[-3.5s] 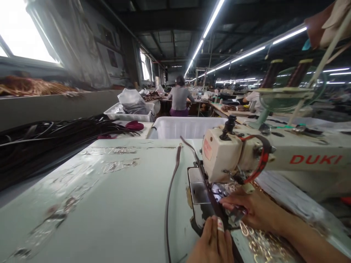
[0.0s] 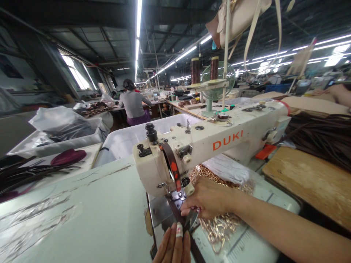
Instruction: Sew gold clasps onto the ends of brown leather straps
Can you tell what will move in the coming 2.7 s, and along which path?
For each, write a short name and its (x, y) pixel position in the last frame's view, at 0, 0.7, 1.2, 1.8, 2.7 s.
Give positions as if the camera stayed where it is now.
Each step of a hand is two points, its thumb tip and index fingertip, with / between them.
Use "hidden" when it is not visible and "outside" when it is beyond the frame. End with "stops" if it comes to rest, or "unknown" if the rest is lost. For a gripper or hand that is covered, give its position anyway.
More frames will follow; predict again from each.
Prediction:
brown leather strap: (176, 213) (176, 213) (176, 212) (177, 214) (167, 201)
gold clasp: hidden hidden hidden (194, 252) (173, 213)

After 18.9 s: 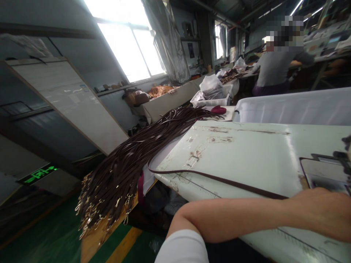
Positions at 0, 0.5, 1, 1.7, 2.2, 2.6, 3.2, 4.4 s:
brown leather strap: hidden outside outside (285, 159) (296, 154) (298, 143) (299, 147) (293, 147)

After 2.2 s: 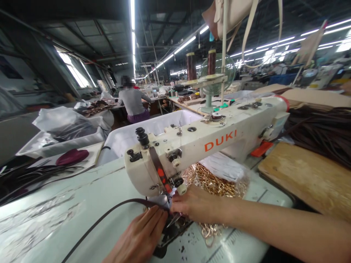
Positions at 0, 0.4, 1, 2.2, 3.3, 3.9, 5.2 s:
brown leather strap: (112, 209) (112, 194) (113, 199) (110, 200) (100, 198) (82, 204) (103, 223)
metal thread snips: (175, 219) (172, 211) hidden hidden hidden hidden hidden
left hand: (158, 230)/(170, 215) (159, 215)/(171, 200) (158, 212)/(166, 202) (157, 212)/(165, 199) (159, 200)/(166, 198) (160, 199)/(167, 197) (163, 198)/(163, 195)
right hand: (179, 212)/(176, 213) (183, 207)/(177, 204) (183, 210)/(178, 204) (186, 198)/(190, 203) (177, 214)/(174, 212) (179, 211)/(170, 206) (182, 190)/(183, 193)

